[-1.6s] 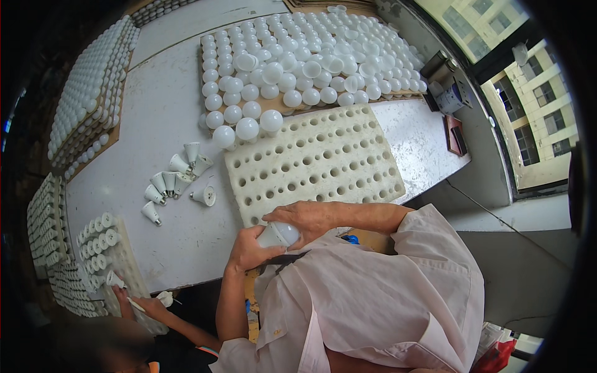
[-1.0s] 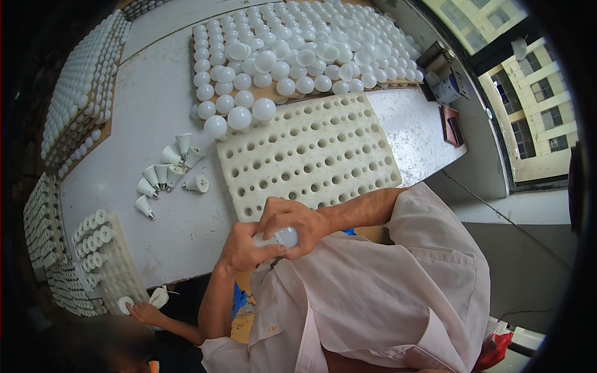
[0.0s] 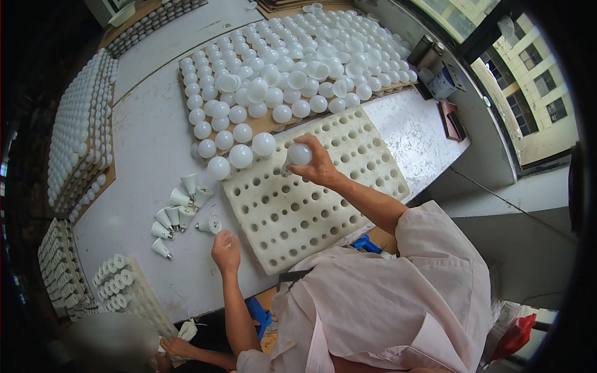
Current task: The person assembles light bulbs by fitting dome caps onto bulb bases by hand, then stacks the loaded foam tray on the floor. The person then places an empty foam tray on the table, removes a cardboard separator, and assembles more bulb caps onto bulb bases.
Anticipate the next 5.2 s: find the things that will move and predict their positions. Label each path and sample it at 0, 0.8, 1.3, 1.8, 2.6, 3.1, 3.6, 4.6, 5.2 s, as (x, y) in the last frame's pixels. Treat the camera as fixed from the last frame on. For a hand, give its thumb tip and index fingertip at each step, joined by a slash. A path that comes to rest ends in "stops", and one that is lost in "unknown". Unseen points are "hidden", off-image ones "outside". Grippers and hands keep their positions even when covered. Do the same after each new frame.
white light bulb: (298, 157) (284, 135) stops
white bulb base: (210, 226) (216, 227) (254, 226) (268, 248) (283, 272) (288, 270) (297, 274) (312, 135) hidden
white dome cap: hidden (342, 95) (302, 178) (296, 223) (300, 263) (304, 262) (312, 268) (315, 124) (305, 125)
white bulb base: hidden hidden (192, 278) (192, 278) (192, 278) (192, 278) (192, 278) (192, 278) (180, 226)
left hand: (233, 239)/(226, 233) (220, 241)/(208, 229) (264, 236)/(260, 221) (282, 255)/(280, 239) (300, 273)/(288, 259) (298, 259)/(291, 255) (305, 266)/(297, 264) (249, 241)/(246, 239) (200, 250)/(182, 244)
right hand: (289, 171)/(294, 144) (335, 99)/(341, 93) (306, 194)/(301, 158) (309, 235)/(280, 207) (304, 275)/(274, 260) (305, 269)/(284, 258) (304, 273)/(296, 267) (306, 142)/(316, 113) (324, 112)/(315, 95)

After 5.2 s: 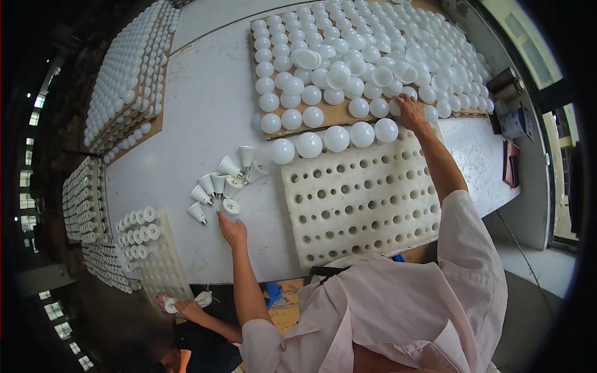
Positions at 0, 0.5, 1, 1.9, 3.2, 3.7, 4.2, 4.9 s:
white bulb base: (230, 210) (242, 218) outside outside hidden hidden hidden hidden
white dome cap: (396, 106) (403, 148) (357, 223) (346, 265) (345, 236) (405, 131) stops
white bulb base: hidden (233, 204) (233, 204) (233, 204) (233, 204) (233, 204) (233, 204) (258, 208)
white dome cap: (414, 115) (414, 115) (414, 115) (414, 115) (414, 115) (414, 115) (414, 111) (418, 162)
left hand: (237, 220)/(221, 211) (243, 216)/(228, 212) (326, 257)/(330, 235) (336, 277)/(333, 261) (320, 233)/(341, 240) (304, 231)/(305, 228) (248, 222)/(237, 213) (261, 218)/(251, 208)
right hand: (400, 116)/(395, 95) (415, 148)/(404, 131) (359, 235)/(346, 198) (346, 277)/(328, 244) (342, 254)/(340, 213) (398, 135)/(408, 114) (408, 116)/(418, 101) (421, 164)/(419, 143)

